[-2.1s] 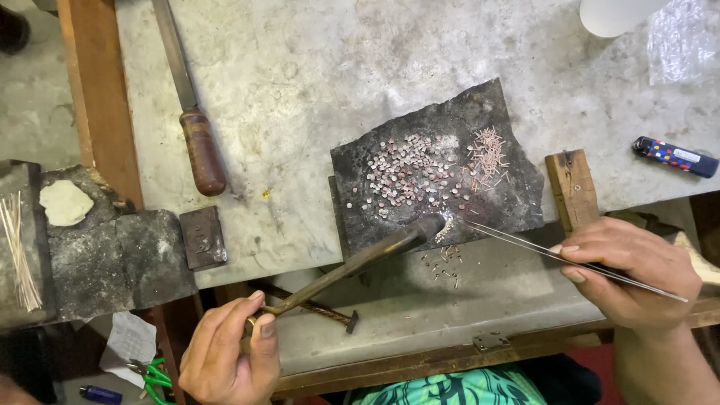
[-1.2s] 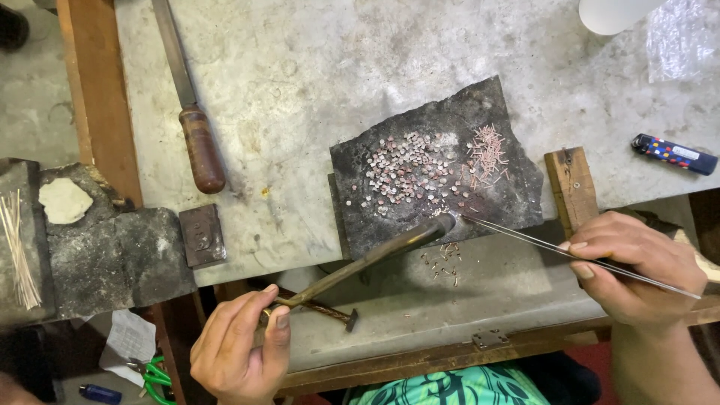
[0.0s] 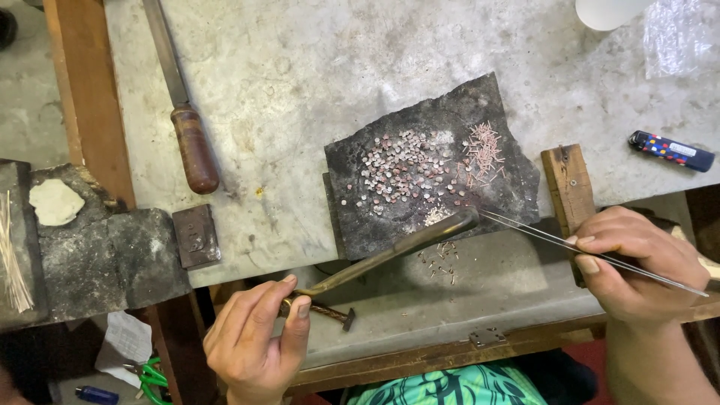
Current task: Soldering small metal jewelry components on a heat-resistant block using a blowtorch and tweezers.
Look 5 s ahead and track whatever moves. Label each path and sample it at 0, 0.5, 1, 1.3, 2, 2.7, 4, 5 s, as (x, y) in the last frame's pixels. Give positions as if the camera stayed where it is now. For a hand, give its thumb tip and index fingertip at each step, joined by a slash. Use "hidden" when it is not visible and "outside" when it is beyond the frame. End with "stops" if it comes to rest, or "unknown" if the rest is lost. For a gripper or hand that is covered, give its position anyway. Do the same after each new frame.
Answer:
brass blowtorch: (380, 258) (381, 253) (381, 252) (380, 250) (380, 249) (342, 229) (366, 252) (347, 248)
left hand: (304, 299)/(293, 281) (308, 294)/(295, 278) (308, 294)/(295, 276) (308, 292)/(296, 275) (309, 292)/(297, 273) (267, 290)/(258, 272) (290, 296)/(281, 278) (264, 297)/(258, 278)
right hand: (579, 252)/(585, 241) (578, 252)/(587, 239) (589, 252)/(595, 239) (601, 250)/(602, 238) (607, 254)/(602, 237) (569, 253)/(577, 238) (574, 256)/(582, 241) (567, 257)/(575, 241)

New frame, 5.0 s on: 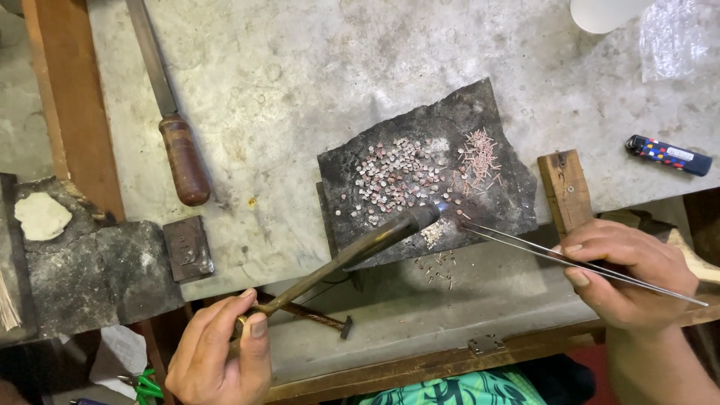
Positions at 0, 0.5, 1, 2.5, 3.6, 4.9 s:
brass blowtorch: (342, 260) (345, 265) (347, 265) (350, 267) (350, 266) (356, 263)
long steel tweezers: (585, 264) (585, 263) (585, 264) (582, 259) (582, 254) (583, 240)
left hand: (258, 313)/(251, 293) (261, 316)/(251, 296) (261, 314)/(252, 295) (264, 315)/(254, 295) (265, 310)/(255, 294) (272, 308)/(262, 292)
right hand: (565, 266)/(573, 250) (563, 265)/(572, 248) (568, 269)/(573, 250) (566, 262)/(569, 240) (568, 257)/(570, 238) (583, 246)/(581, 226)

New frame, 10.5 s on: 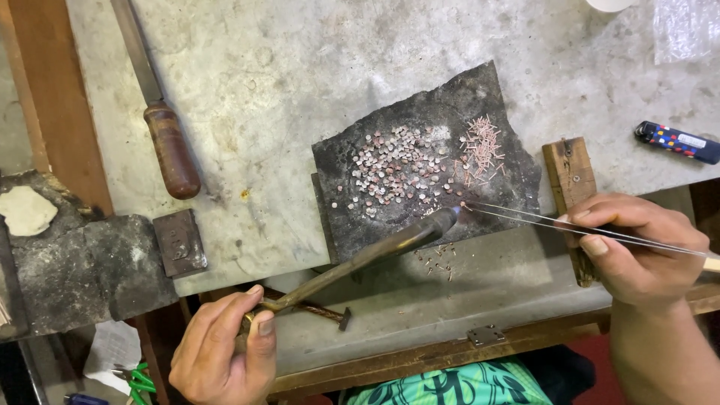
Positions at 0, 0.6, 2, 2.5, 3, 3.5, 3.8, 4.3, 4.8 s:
brass blowtorch: (357, 261) (357, 262) (340, 261) (341, 263) (345, 261) (347, 262) (349, 261) (362, 260) (380, 252)
left hand: (267, 309)/(257, 291) (267, 311)/(257, 293) (251, 311)/(243, 293) (253, 312)/(245, 292) (256, 311)/(248, 293) (260, 313)/(250, 292) (263, 312)/(254, 293) (285, 303)/(274, 285) (313, 293)/(298, 277)

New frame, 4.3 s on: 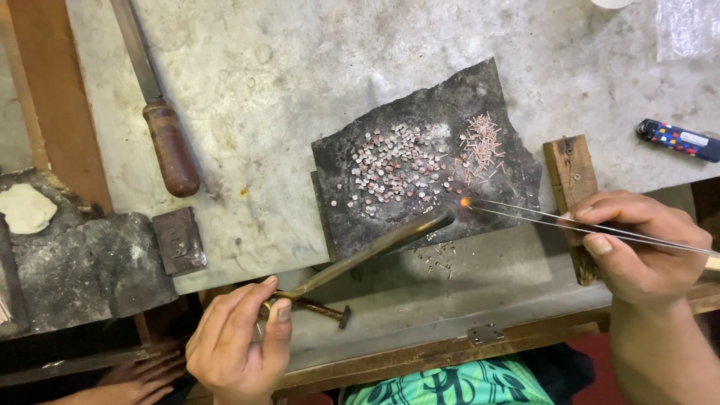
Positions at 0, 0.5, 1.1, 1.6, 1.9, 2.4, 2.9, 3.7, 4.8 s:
brass blowtorch: (360, 258) (379, 249) (355, 252) (357, 261) (358, 262) (340, 262) stops
left hand: (284, 301)/(273, 283) (311, 290)/(296, 275) (269, 305)/(260, 290) (272, 311)/(259, 293) (273, 309)/(261, 293) (254, 316)/(244, 297) (251, 317)/(240, 297) (251, 317)/(243, 296) (258, 315)/(247, 295)

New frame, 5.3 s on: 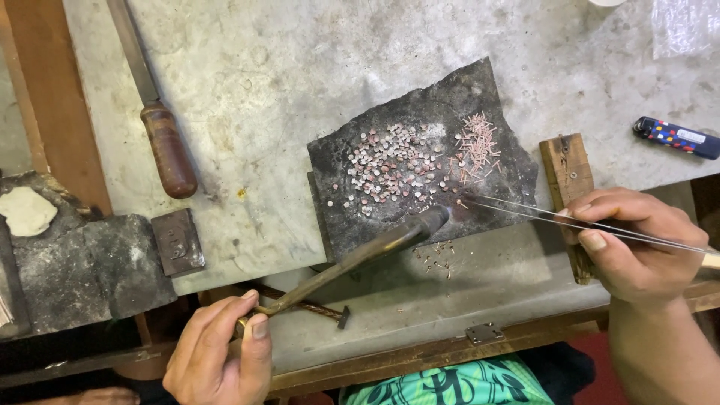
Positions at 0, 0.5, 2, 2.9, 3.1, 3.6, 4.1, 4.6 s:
brass blowtorch: (345, 264) (345, 264) (354, 264) (362, 263) stops
long steel tweezers: (587, 225) (589, 227) (592, 227) (594, 226) (596, 226) (603, 225) (615, 226) (612, 226)
left hand: (260, 312)/(250, 294) (260, 312)/(251, 295) (267, 312)/(256, 297) (280, 308)/(268, 291) (280, 306)/(268, 293) (286, 303)/(273, 289) (286, 302)/(272, 284) (289, 301)/(275, 283)
right hand: (585, 230)/(588, 209) (587, 233)/(588, 214) (591, 232)/(590, 213) (596, 231)/(596, 213) (598, 231)/(594, 215) stops

